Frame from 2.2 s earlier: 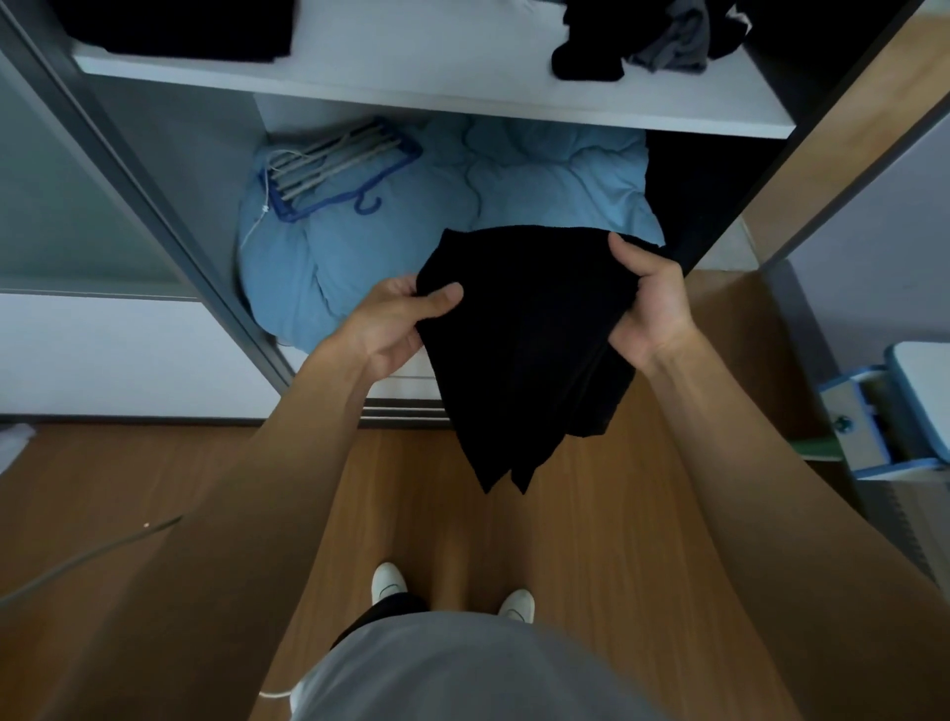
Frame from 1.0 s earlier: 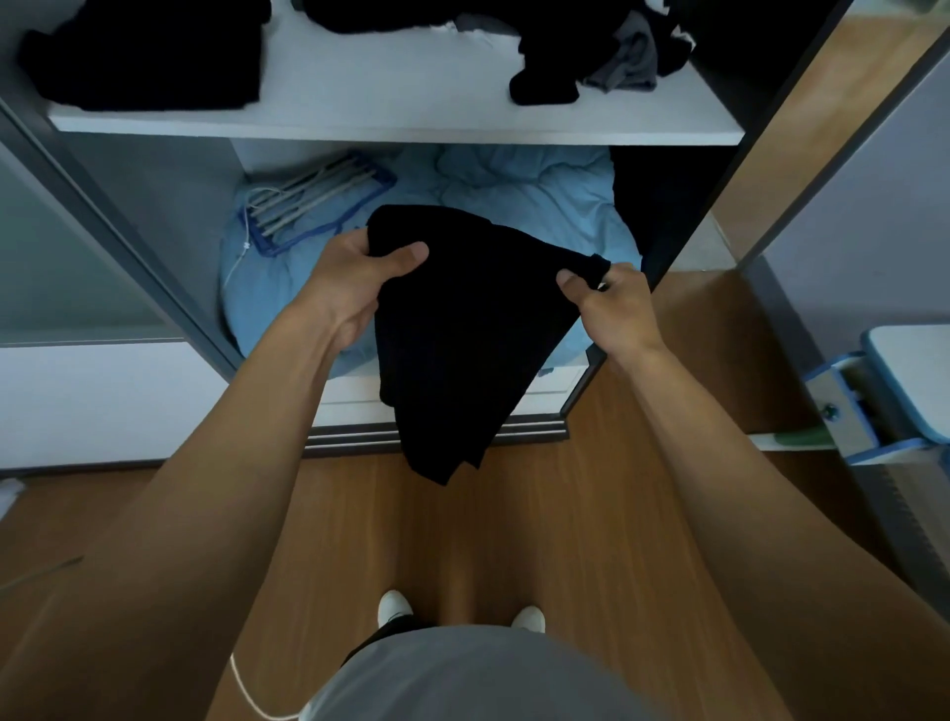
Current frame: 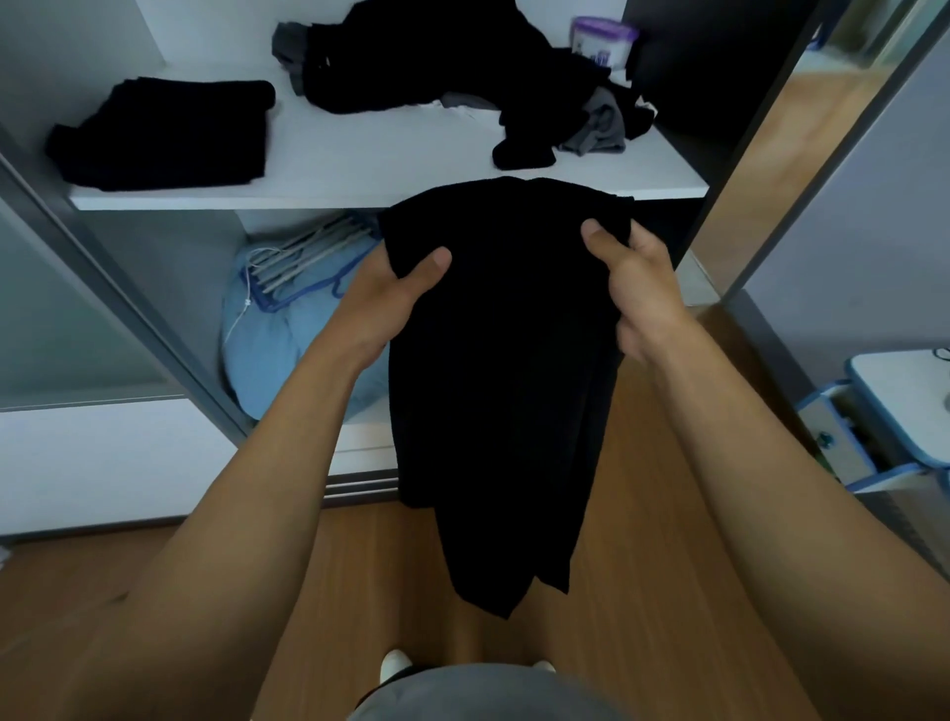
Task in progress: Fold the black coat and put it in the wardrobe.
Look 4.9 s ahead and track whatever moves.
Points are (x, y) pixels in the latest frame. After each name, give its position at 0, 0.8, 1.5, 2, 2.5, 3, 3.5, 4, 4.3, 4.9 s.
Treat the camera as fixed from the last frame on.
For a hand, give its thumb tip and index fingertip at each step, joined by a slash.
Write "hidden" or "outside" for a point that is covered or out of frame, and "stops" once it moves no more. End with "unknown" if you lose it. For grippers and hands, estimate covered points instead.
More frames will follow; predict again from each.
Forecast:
black coat: (505, 357) (439, 405) (390, 447) (308, 355) (186, 63) outside (175, 102) (178, 112) stops
left hand: (447, 252)/(443, 228) (288, 265)/(367, 291) (344, 427)/(343, 403) (258, 341)/(246, 320) (6, 0)/(70, 13) outside (77, 31)/(63, 34) (173, 115)/(130, 90) (141, 109)/(119, 79) (369, 63)/(337, 40)
right hand: (584, 226)/(569, 215) (477, 319)/(466, 317) (415, 363)/(409, 380) (360, 343)/(357, 334) outside/(276, 6) outside (219, 57)/(238, 78) (201, 115)/(212, 95) (213, 116)/(223, 103) (498, 72)/(503, 65)

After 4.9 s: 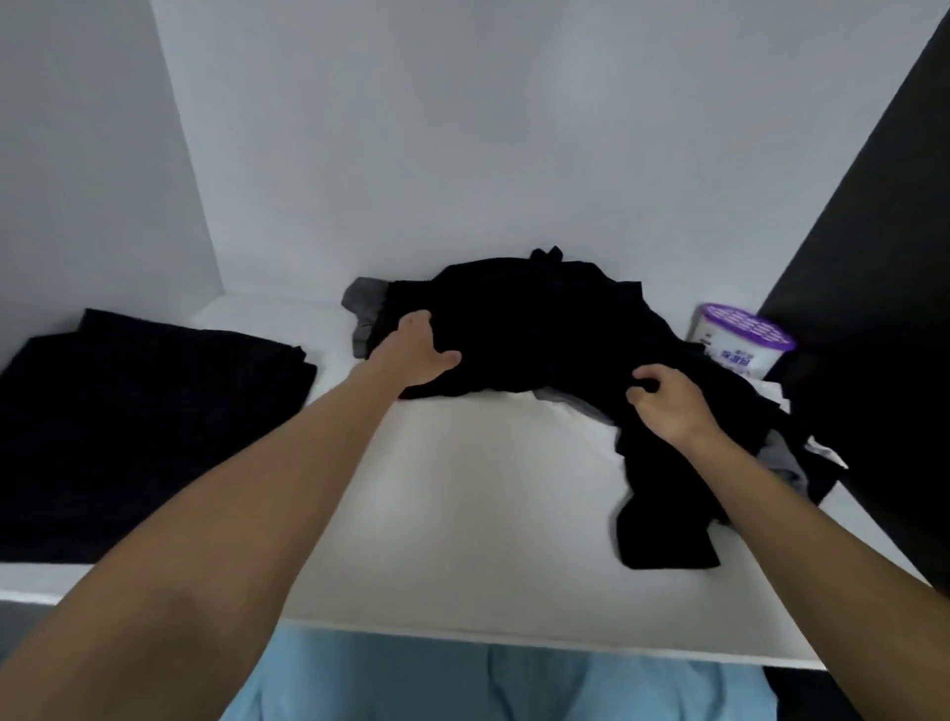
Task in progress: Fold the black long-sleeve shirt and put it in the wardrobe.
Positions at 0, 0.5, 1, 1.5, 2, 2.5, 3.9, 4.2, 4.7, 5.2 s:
black long-sleeve shirt: (534, 327) (568, 327) (612, 324) (642, 408) (712, 423) outside hidden hidden hidden hidden
left hand: (457, 355)/(423, 317) (525, 296)/(494, 292) (527, 226)/(542, 240) (631, 235)/(646, 271) (704, 641)/(667, 477) outside outside outside outside outside
right hand: (629, 393)/(632, 377) (606, 320)/(617, 322) (688, 288)/(686, 295) (601, 333)/(625, 297) (759, 331)/(777, 311) outside unknown

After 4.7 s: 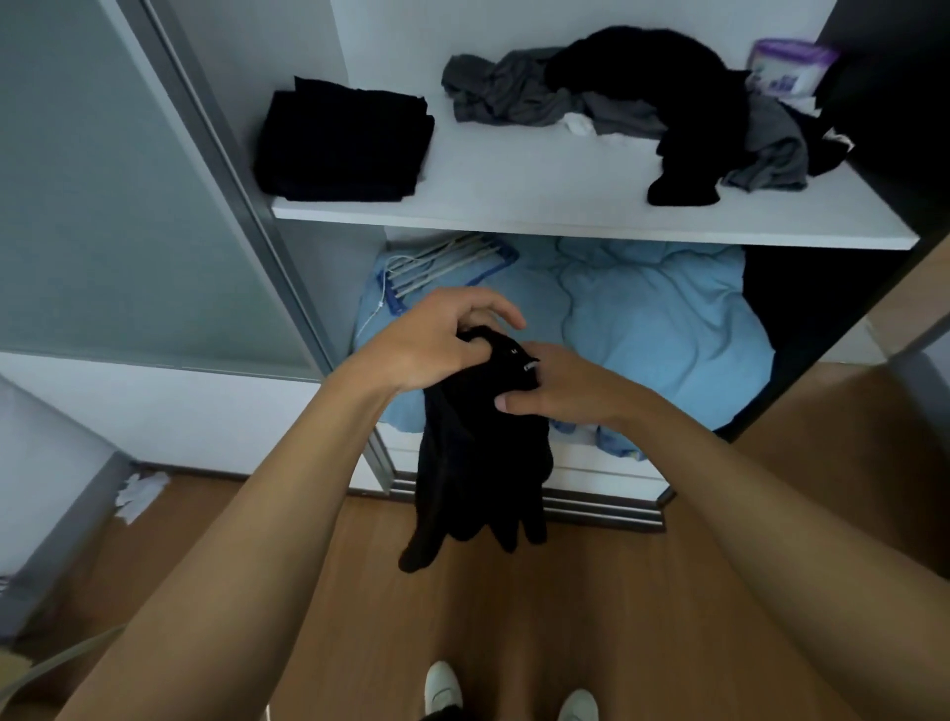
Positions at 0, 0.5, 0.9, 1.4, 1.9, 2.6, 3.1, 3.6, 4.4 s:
black long-sleeve shirt: (482, 446) (471, 463) (485, 433) (493, 408) (538, 440) (510, 423) (529, 442) (555, 445) (551, 511)
left hand: (472, 347)/(517, 327) (464, 317)/(456, 331) (489, 322)/(479, 334) (449, 292)/(446, 303) (450, 333)/(445, 337) (468, 316)/(440, 331) (452, 376)/(430, 378) (513, 371)/(512, 395) (564, 387)/(578, 413)
right hand: (498, 401)/(482, 375) (503, 357)/(492, 360) (499, 385)/(505, 385) (540, 380)/(583, 395) (598, 354)/(613, 378) (619, 381)/(622, 375) (633, 362)/(656, 370) (666, 389)/(662, 425) (557, 439)/(549, 428)

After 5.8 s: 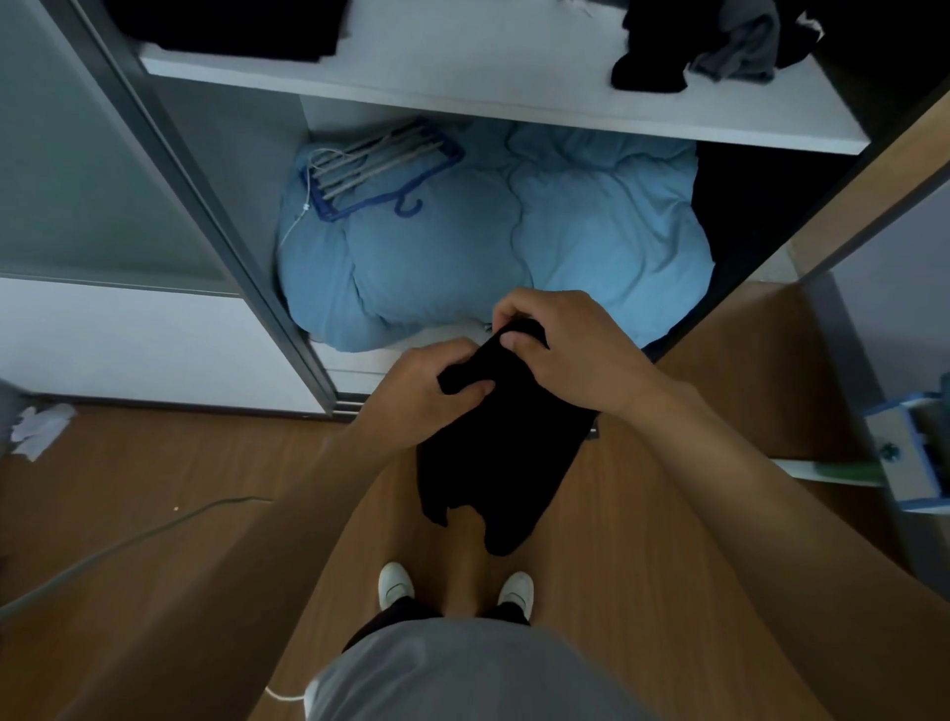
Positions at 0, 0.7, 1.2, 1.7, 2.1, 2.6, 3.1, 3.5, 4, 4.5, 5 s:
black long-sleeve shirt: (497, 446) (481, 431) (489, 448) (476, 430) (462, 427) (453, 417) (453, 368) (488, 384) (490, 407) (496, 435) (481, 443)
left hand: (485, 383)/(481, 379) (468, 377)/(477, 362) (458, 393)/(440, 399) (441, 370)/(438, 380) (392, 399)/(401, 398) (377, 367)/(390, 360) (375, 319)/(402, 304) (400, 370)/(407, 376) (424, 436)/(419, 441) (383, 432)/(395, 440) (339, 425)/(353, 414)
right hand: (506, 333)/(495, 330) (498, 352)/(539, 361) (479, 327)/(512, 349) (441, 338)/(470, 360) (445, 354)/(437, 364) (535, 345)/(518, 340) (535, 331)/(515, 313) (515, 312)/(506, 305) (510, 315)/(493, 299) (534, 366)/(531, 361) (548, 392)/(532, 399)

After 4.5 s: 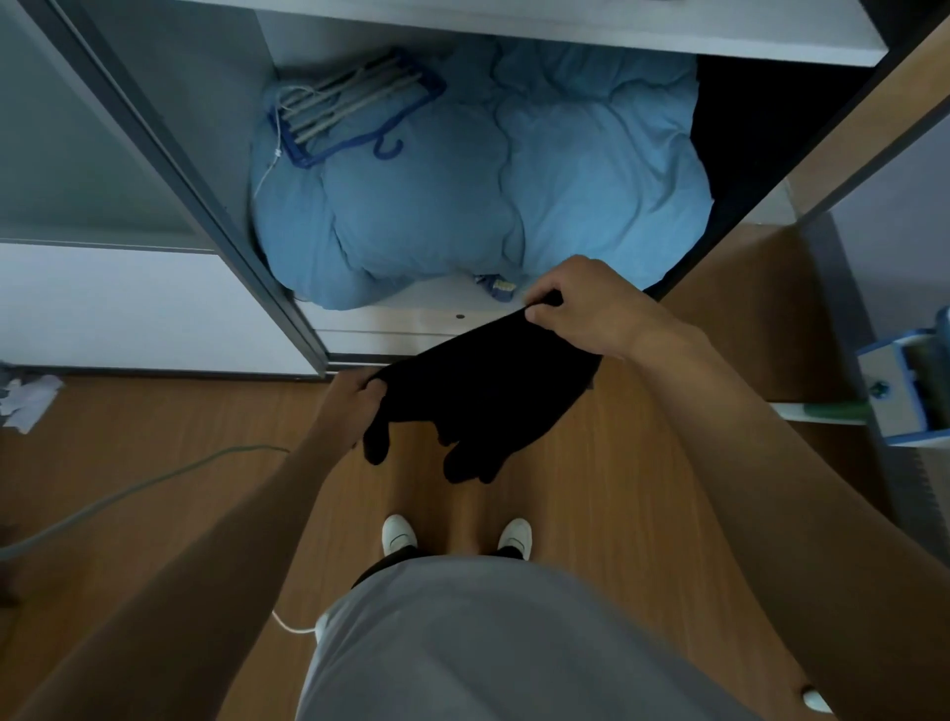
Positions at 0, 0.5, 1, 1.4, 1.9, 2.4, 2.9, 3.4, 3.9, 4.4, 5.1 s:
black long-sleeve shirt: (490, 384) (474, 392) (481, 389) (512, 421) (518, 440) (515, 388) (489, 405) (475, 366) (500, 373) (464, 374) (476, 390)
left hand: (373, 386)/(387, 393) (328, 380)/(341, 368) (355, 339)/(355, 360) (409, 328)/(417, 331) (447, 374)/(464, 360) (499, 397)/(489, 400) (467, 302)/(482, 310) (441, 266)/(430, 286) (465, 351)/(477, 355) (446, 288)/(472, 307) (456, 326)/(479, 340)
right hand: (527, 309)/(523, 304) (542, 336)/(525, 344) (460, 312)/(482, 353) (509, 389)/(478, 393) (487, 393)/(453, 385) (511, 270)/(491, 278) (520, 344)/(491, 384) (511, 356)/(500, 338) (518, 303)/(509, 304) (503, 362)/(501, 350) (517, 350)/(514, 342)

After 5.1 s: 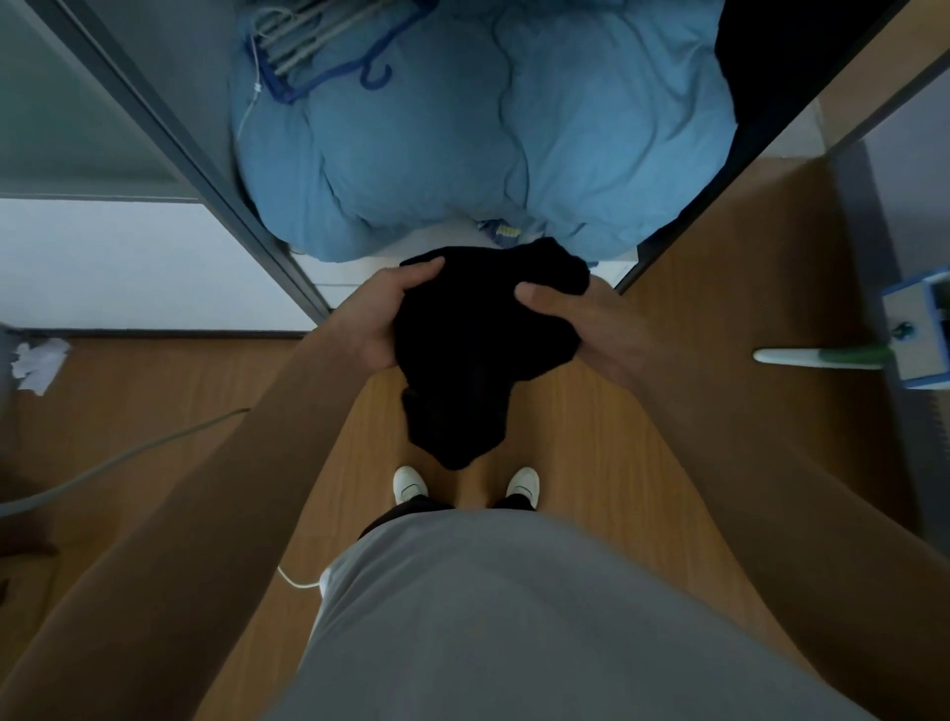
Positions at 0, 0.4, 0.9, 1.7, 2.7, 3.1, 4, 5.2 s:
black long-sleeve shirt: (475, 334) (484, 323) (487, 303) (457, 299) (437, 306) (364, 283) (360, 258) outside
left hand: (452, 266)/(476, 280) (447, 275)/(464, 269) (422, 291)/(450, 266) (382, 230)/(403, 239) (380, 285)/(400, 273) (281, 207)/(325, 215) (259, 245)/(275, 168) outside
right hand: (518, 290)/(516, 283) (520, 278)/(513, 273) (588, 248)/(587, 209) (520, 284)/(543, 288) (476, 183)/(471, 220) (511, 187)/(422, 208) (432, 251)/(415, 219) outside

